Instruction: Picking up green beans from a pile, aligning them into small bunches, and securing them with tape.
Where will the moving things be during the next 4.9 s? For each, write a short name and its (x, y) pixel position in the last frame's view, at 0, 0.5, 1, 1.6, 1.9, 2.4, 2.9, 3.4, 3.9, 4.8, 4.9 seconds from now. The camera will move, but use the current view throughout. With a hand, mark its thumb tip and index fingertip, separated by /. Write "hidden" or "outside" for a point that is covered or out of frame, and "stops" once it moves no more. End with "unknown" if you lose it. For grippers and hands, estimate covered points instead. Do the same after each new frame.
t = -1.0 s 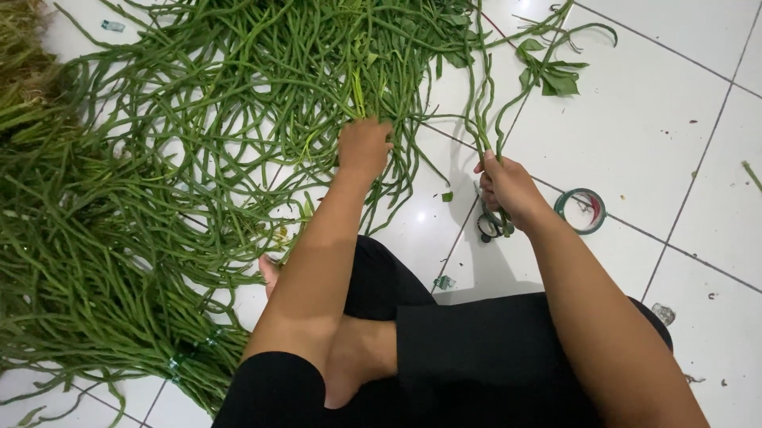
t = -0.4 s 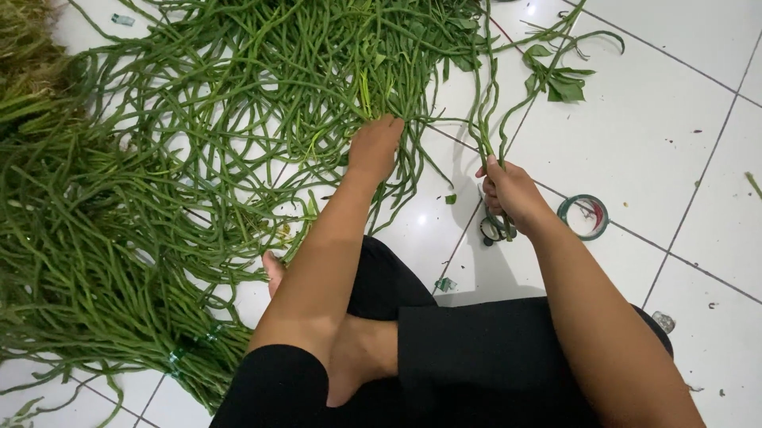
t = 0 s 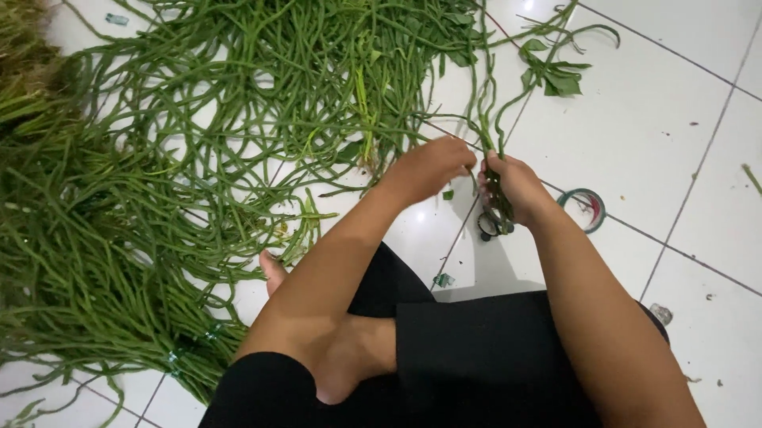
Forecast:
bunch of long green beans: (492, 159) (484, 170) (483, 170) (499, 168) (492, 181) (486, 165) (540, 140) (479, 156) (458, 149) (483, 164) (489, 165)
left hand: (466, 172)/(465, 169) (471, 193)/(470, 179) (447, 181)/(456, 179) (478, 173)/(475, 167) (492, 149)/(483, 167) (387, 89)/(397, 102) (569, 2)/(546, 25) (492, 180)/(449, 175) (459, 163)/(451, 171) (475, 189)/(476, 189) (474, 189)/(469, 197)
right hand: (493, 148)/(478, 170) (477, 166)/(471, 179) (483, 160)/(474, 175) (500, 153)/(492, 172) (480, 199)/(488, 208) (506, 209)/(513, 213) (521, 155)/(517, 165) (462, 168)/(457, 171) (439, 193)/(449, 182) (496, 133)/(471, 150) (509, 130)/(495, 137)

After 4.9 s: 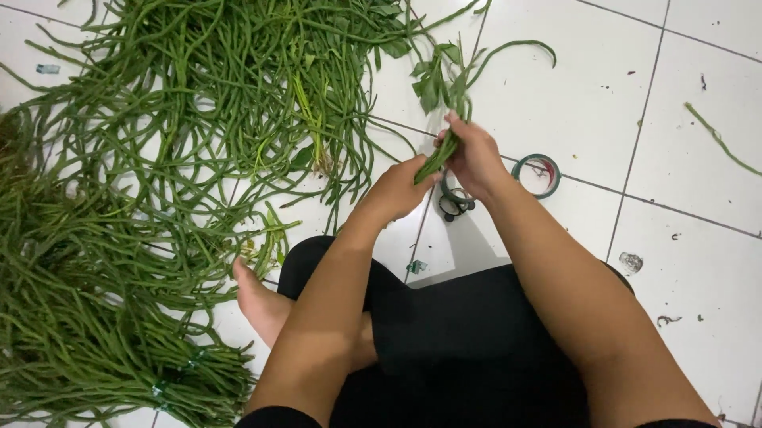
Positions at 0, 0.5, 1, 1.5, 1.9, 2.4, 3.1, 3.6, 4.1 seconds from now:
bunch of long green beans: (443, 149) (444, 139) (435, 144) (421, 134) (405, 129) (412, 132) (424, 135) (421, 129) (432, 129)
green tape roll: (456, 187) (456, 187) (456, 187) (450, 176) (451, 155) (434, 164) (436, 170) (441, 169) (448, 172)
left hand: (430, 176)/(428, 184) (425, 156)/(433, 176) (416, 171)/(416, 177) (397, 157)/(401, 172) (404, 150)/(410, 159) (426, 160)/(421, 154) (421, 154)/(422, 165) (408, 144)/(416, 157) (406, 141)/(420, 159)
right hand: (455, 111)/(445, 120) (468, 108)/(452, 116) (449, 116)/(442, 121) (436, 177)/(456, 163) (451, 173)/(460, 161) (440, 184)/(441, 178) (429, 167)/(425, 159) (442, 157)/(435, 157) (446, 143)/(441, 141)

